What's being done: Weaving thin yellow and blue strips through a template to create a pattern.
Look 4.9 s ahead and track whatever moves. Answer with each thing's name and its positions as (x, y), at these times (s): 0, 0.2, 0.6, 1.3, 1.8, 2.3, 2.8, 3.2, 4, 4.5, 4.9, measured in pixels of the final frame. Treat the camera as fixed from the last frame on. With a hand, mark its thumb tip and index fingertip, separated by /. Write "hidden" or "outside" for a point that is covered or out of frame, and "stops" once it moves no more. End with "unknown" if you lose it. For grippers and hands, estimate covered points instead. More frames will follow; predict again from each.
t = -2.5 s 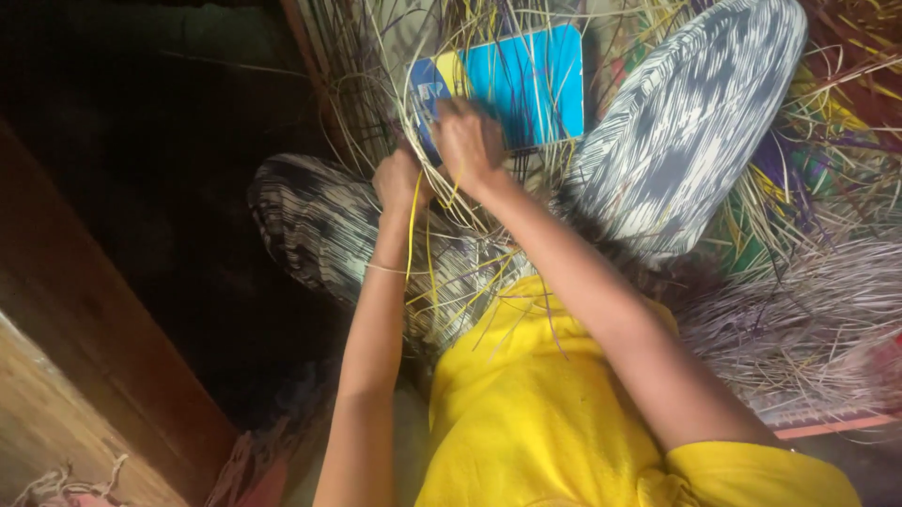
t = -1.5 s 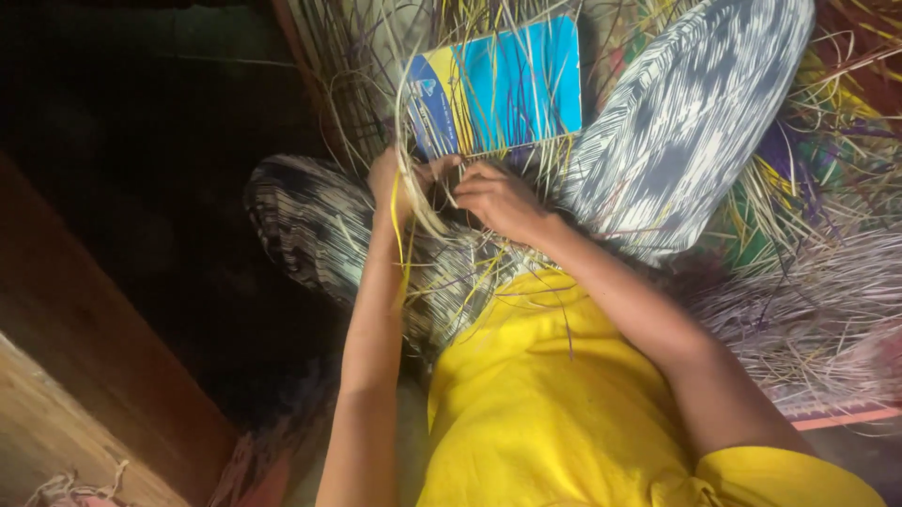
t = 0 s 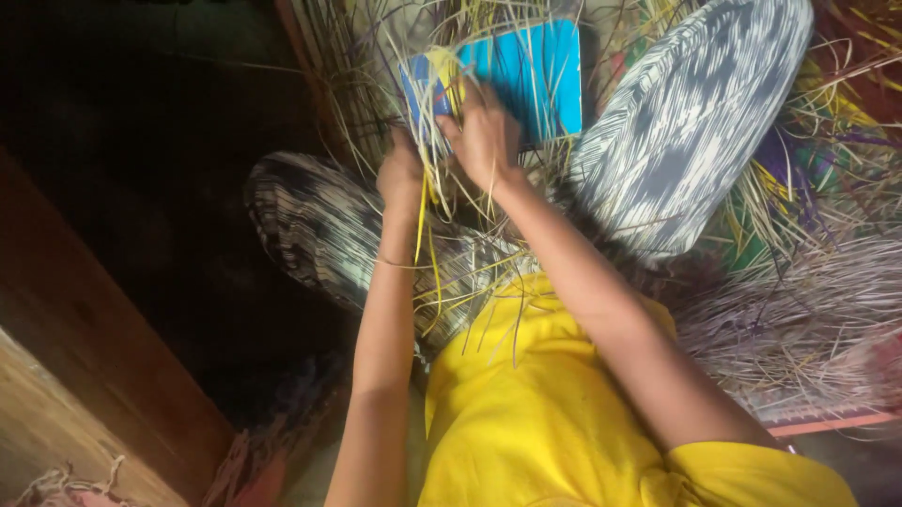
bunch of thin straw weaving strips: (440, 162) (451, 168) (453, 164) (457, 178) (474, 188) (474, 189) (465, 181) (472, 185) (480, 186) (482, 189) (491, 183)
left hand: (445, 162)/(406, 144) (413, 158)/(406, 134) (414, 133)/(418, 139) (457, 154)/(439, 167) (461, 163)/(452, 154) (461, 151)/(443, 156) (459, 160)/(434, 153) (463, 159)/(443, 153) (470, 159)/(464, 162) (487, 159)/(479, 153) (485, 158)/(481, 150)
right hand: (446, 117)/(466, 68) (458, 113)/(451, 115) (470, 147)/(442, 113) (463, 152)/(484, 157) (459, 148)/(473, 140) (461, 145)/(478, 152) (472, 140)/(474, 134) (467, 156)/(480, 155) (472, 150)/(475, 148) (473, 178)/(489, 164) (510, 125)/(487, 98)

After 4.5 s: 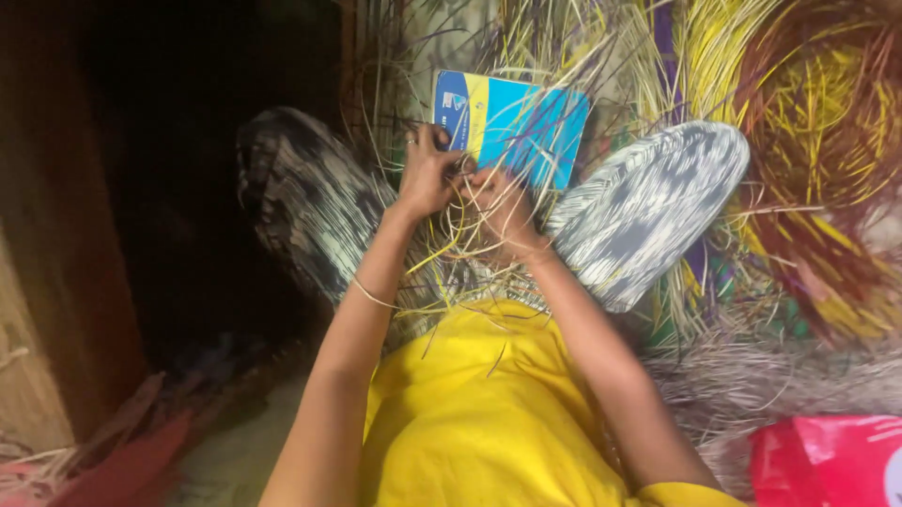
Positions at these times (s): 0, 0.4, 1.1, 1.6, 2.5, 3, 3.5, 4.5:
bunch of thin straw weaving strips: (462, 204) (473, 200) (470, 203) (483, 193) stops
right hand: (459, 191)/(475, 182) (512, 152)/(491, 121) (493, 183)/(496, 185) (485, 154)/(490, 147) (486, 200)/(488, 156) (481, 171)/(489, 169) (489, 151)/(487, 149) (470, 194)/(483, 189)

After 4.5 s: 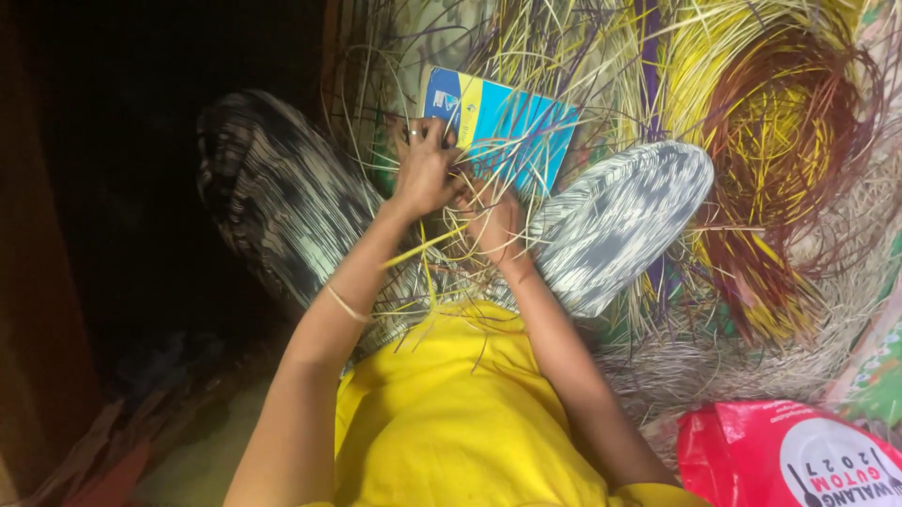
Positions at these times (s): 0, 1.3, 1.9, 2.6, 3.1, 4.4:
bunch of thin straw weaving strips: (462, 204) (459, 200) (449, 171) (425, 155) (438, 160) (468, 196)
left hand: (466, 177)/(455, 169) (456, 188)/(453, 173) (478, 142)/(473, 127) (470, 38)/(468, 47) (453, 9)/(448, 16) (465, 176)/(468, 174)
right hand: (451, 198)/(464, 194) (487, 167)/(482, 165) (451, 210)/(433, 189) (445, 258)/(414, 243) (466, 262)/(425, 235) (490, 141)/(509, 130)

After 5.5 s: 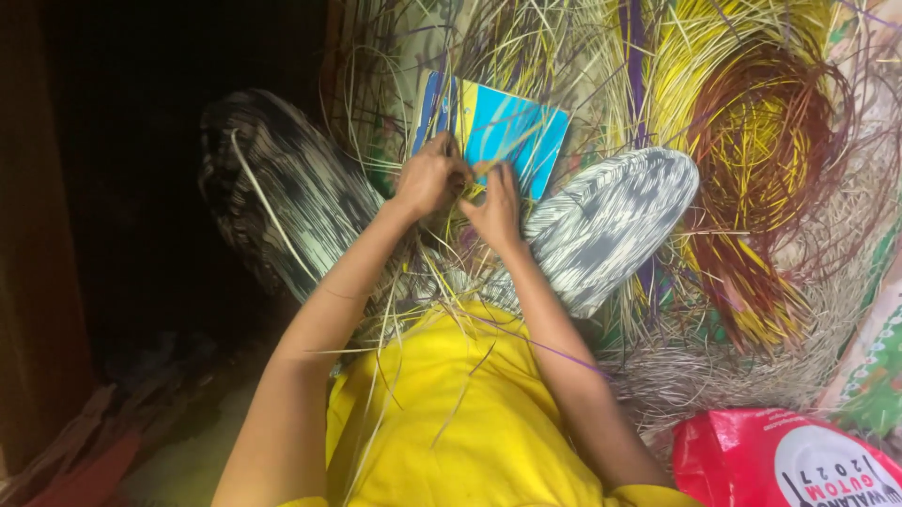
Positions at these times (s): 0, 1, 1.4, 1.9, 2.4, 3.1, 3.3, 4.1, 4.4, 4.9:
left hand: (462, 181)/(464, 184) (466, 187)/(466, 180) (467, 177)/(466, 173) (465, 166)/(460, 155) (468, 171)/(471, 172) (470, 177)/(470, 175) (468, 172)/(474, 179) (470, 175)/(475, 182) (467, 172)/(474, 175) (464, 171)/(463, 173)
right hand: (463, 198)/(474, 165) (471, 182)/(480, 188) (477, 178)/(492, 158) (471, 182)/(471, 179) (486, 151)/(487, 143) (480, 193)/(485, 177) (476, 201)/(487, 184) (483, 191)/(483, 189) (500, 140)/(504, 132) (480, 205)/(483, 172)

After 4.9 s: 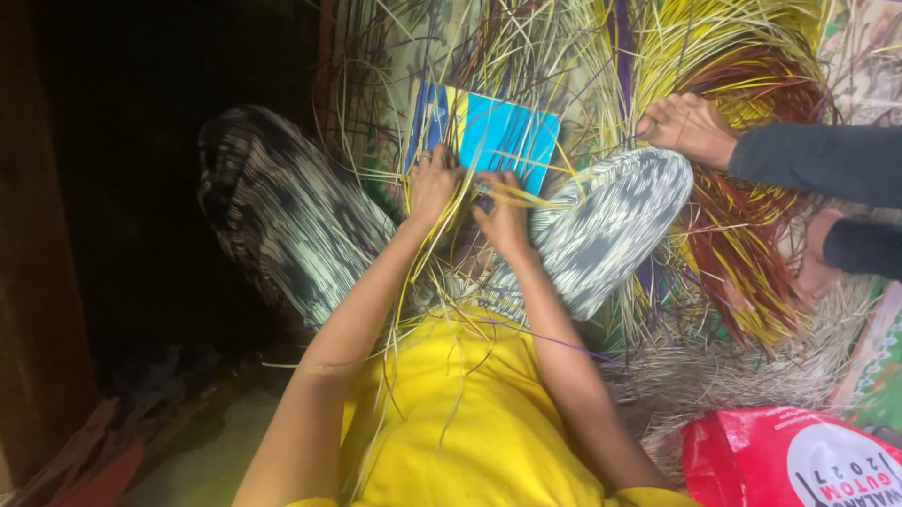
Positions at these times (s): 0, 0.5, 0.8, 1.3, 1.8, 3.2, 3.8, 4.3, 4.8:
left hand: (460, 176)/(459, 178) (474, 186)/(464, 181) (463, 179)/(465, 180) (464, 181)/(466, 183) (472, 180)/(470, 181) (473, 191)/(467, 183) (474, 189)/(464, 181) (480, 192)/(470, 183) (475, 183)/(470, 187)
right hand: (477, 209)/(478, 176) (489, 157)/(485, 153) (515, 145)/(528, 118) (475, 202)/(473, 203) (486, 192)/(485, 186) (522, 142)/(542, 138) (487, 167)/(488, 161) (484, 221)/(470, 213) (505, 172)/(492, 185)

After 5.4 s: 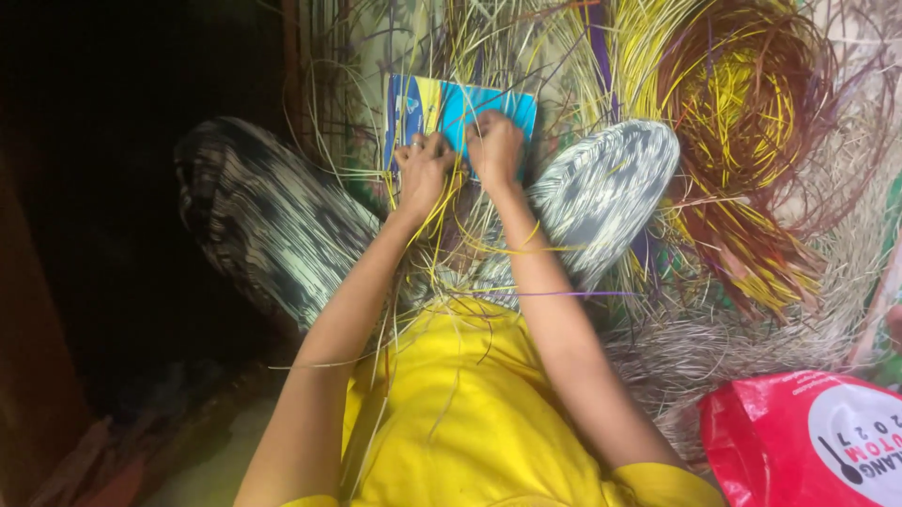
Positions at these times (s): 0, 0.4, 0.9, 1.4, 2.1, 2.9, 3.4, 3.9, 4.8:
left hand: (455, 160)/(452, 169) (458, 178)/(456, 177) (460, 162)/(458, 162) (468, 173)/(462, 170) (464, 164)/(460, 169) (450, 160)/(458, 171) (470, 178)/(458, 169) (467, 171)/(460, 176) (460, 165)/(465, 172)
right hand: (471, 128)/(473, 127) (486, 148)/(490, 138) (469, 213)/(467, 163) (461, 215)/(452, 216) (466, 193)/(471, 197) (479, 135)/(482, 134) (499, 190)/(499, 181) (473, 183)/(481, 173) (483, 190)/(484, 196)

